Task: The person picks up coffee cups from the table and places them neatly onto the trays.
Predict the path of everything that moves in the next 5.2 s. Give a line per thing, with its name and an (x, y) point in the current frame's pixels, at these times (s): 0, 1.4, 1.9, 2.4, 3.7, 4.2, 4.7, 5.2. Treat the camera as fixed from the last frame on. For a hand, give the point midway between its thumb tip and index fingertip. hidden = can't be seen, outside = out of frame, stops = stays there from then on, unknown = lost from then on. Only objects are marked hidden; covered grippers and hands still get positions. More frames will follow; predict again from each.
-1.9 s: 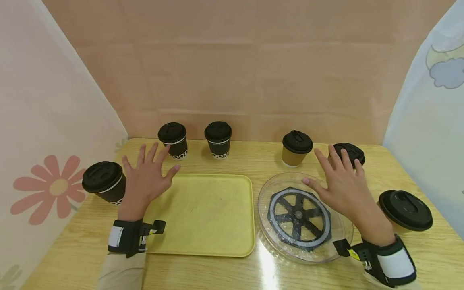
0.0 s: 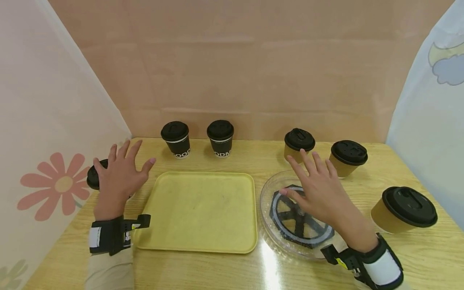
left hand: (147, 150) (136, 151) (134, 153) (132, 153) (128, 162) (127, 166) stops
right hand: (289, 175) (268, 190) unknown

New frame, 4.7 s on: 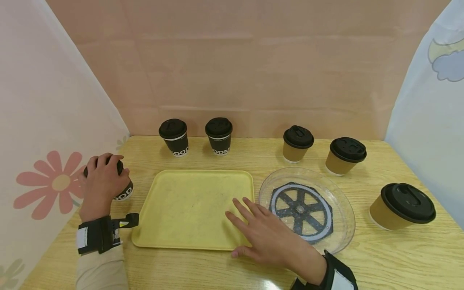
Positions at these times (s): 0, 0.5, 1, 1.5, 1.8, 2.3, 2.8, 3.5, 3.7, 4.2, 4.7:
black coffee cup with lid: (110, 179) (111, 178) (110, 178) (110, 179) (110, 178) (110, 179) (112, 173) (129, 168) (135, 168) (145, 168) (154, 169)
left hand: (124, 164) (123, 164) (123, 164) (123, 164) (122, 163) (121, 164) (124, 160) (142, 156) (148, 156) (159, 156) (169, 157)

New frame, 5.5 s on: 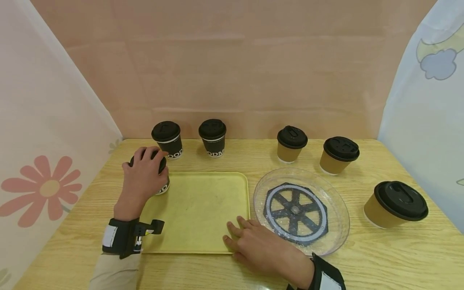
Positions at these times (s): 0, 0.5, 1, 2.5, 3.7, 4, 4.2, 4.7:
left hand: (167, 161) (171, 161) (174, 162) (173, 160) (179, 130) stops

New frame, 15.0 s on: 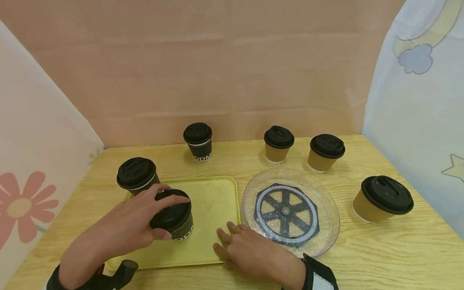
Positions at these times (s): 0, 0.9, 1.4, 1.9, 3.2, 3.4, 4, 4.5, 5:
left hand: (182, 222) (174, 201) (154, 201) (122, 197) (131, 212) (130, 213) stops

